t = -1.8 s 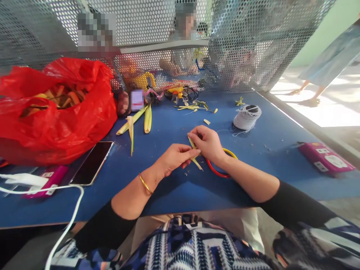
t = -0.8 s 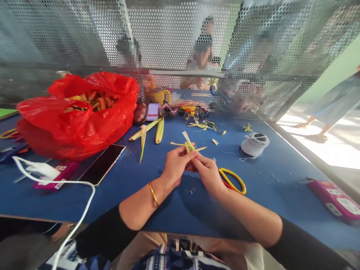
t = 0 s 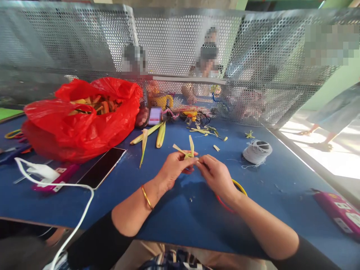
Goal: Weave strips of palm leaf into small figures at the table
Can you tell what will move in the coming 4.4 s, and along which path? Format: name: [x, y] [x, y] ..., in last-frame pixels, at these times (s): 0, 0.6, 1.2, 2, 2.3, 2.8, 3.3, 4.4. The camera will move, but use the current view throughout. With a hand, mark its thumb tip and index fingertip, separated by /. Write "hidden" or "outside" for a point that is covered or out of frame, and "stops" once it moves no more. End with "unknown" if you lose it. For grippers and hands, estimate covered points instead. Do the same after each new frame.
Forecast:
woven palm leaf figure: [189, 155] [197, 165] [197, 176] [199, 170] [196, 163] [193, 154] [190, 155] [191, 159]
left hand: [199, 159]/[198, 155] [204, 159]/[202, 169] [210, 178]/[207, 184] [209, 170]/[204, 178] [204, 162]/[202, 164] [199, 160]/[198, 154] [194, 157]/[197, 154] [200, 157]/[196, 162]
right hand: [197, 162]/[199, 171] [201, 157]/[202, 163] [196, 165]/[196, 169] [200, 157]/[202, 165] [215, 148]/[213, 151] [191, 169]/[191, 180] [198, 161]/[199, 165] [197, 169]/[207, 180]

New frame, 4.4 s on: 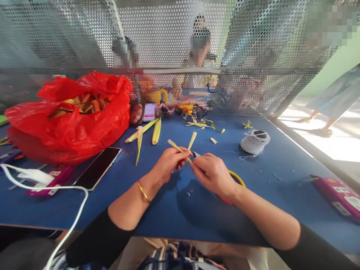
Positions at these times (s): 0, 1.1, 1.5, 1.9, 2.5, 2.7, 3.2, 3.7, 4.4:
woven palm leaf figure: [186, 154] [190, 156] [188, 154] [184, 151] [194, 160] [191, 166] [189, 150] [187, 149] [195, 161]
left hand: [194, 151]/[191, 156] [193, 149]/[199, 154] [187, 150]/[194, 152] [189, 150]/[193, 150] [196, 159]/[200, 166] [198, 170]/[201, 178] [196, 153]/[197, 150] [192, 152]/[191, 146] [201, 157]/[203, 159]
right hand: [193, 163]/[203, 174] [190, 160]/[190, 165] [193, 158]/[190, 161] [192, 157]/[194, 151] [198, 151]/[194, 151] [190, 159]/[189, 162] [197, 152]/[196, 156] [188, 161]/[192, 173] [200, 149]/[204, 154]

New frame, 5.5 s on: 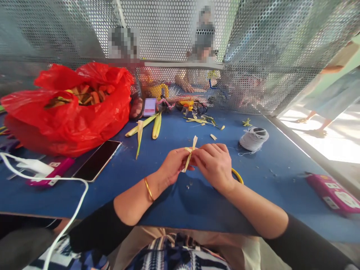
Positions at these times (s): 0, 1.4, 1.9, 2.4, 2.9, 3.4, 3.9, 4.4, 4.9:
woven palm leaf figure: [191, 151] [185, 145] [195, 152] [191, 148] [192, 151] [192, 153] [194, 154] [199, 163] [200, 165]
left hand: [195, 152]/[197, 154] [189, 147]/[186, 144] [204, 157]/[202, 154] [196, 151]/[193, 148] [198, 154]/[188, 149] [197, 157]/[189, 155] [195, 158]/[190, 158] [200, 165]/[195, 163] [208, 168]/[197, 172]
right hand: [195, 153]/[195, 158] [197, 154]/[188, 154] [197, 151]/[199, 154] [197, 149]/[195, 147] [197, 148]/[196, 148] [197, 153]/[196, 154] [196, 153]/[196, 150] [196, 153]/[198, 157] [195, 151]/[197, 156]

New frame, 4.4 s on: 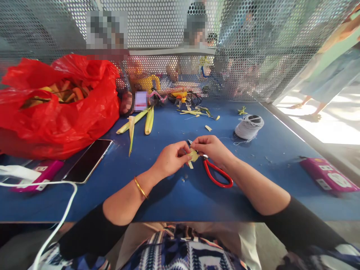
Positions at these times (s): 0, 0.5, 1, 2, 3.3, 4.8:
woven palm leaf figure: [193, 156] [194, 157] [183, 142] [182, 140] [181, 138] [188, 150]
left hand: [194, 158]/[189, 156] [201, 160]/[191, 165] [194, 146]/[190, 149] [189, 144]/[187, 145] [187, 141]/[187, 142] [196, 153]/[190, 155]
right hand: [190, 146]/[192, 149] [189, 144]/[191, 148] [192, 137]/[196, 144] [186, 152]/[181, 153] [186, 143]/[187, 147] [191, 138]/[195, 145]

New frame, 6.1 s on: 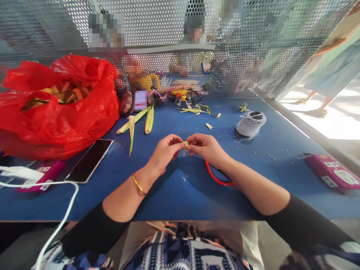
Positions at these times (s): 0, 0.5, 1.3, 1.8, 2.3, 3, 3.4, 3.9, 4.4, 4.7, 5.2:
woven palm leaf figure: [185, 146] [187, 146] [187, 145] [186, 147] [189, 156] [190, 155] [189, 155] [189, 156] [188, 158] [188, 157] [191, 161]
left hand: [187, 143]/[183, 144] [194, 145]/[184, 143] [193, 145]/[184, 142] [187, 146]/[185, 144] [190, 153]/[186, 144] [195, 154]/[186, 146] [195, 154]/[185, 144] [193, 154]/[191, 150] [188, 157]/[189, 157] [196, 152]/[185, 148] [196, 156]/[195, 160]
right hand: [182, 148]/[186, 146] [186, 146]/[190, 143] [187, 145]/[190, 146] [183, 144]/[186, 143] [186, 150]/[190, 151] [186, 151]/[192, 151] [188, 151]/[191, 151] [185, 151]/[189, 151] [186, 149]/[190, 150] stops

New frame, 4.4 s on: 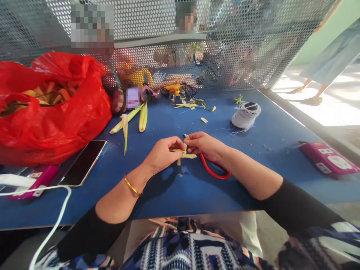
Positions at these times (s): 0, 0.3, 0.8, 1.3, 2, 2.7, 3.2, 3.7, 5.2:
woven palm leaf figure: [183, 154] [183, 153] [186, 157] [180, 146] [176, 138] [177, 141] [183, 146] [177, 136] [179, 142]
left hand: [183, 153]/[184, 153] [190, 148]/[180, 144] [191, 151]/[190, 155] [186, 139]/[186, 144] [186, 139]/[183, 137] [184, 137]/[183, 139] [189, 144]/[190, 146] [178, 135]/[182, 131] [185, 138]/[186, 139]
right hand: [181, 145]/[185, 146] [179, 143]/[183, 144] [180, 143]/[185, 144] [190, 126]/[191, 132] [184, 144]/[184, 147] [181, 136]/[186, 143] [184, 133]/[188, 139] [174, 146]/[177, 152] [178, 136]/[185, 139]

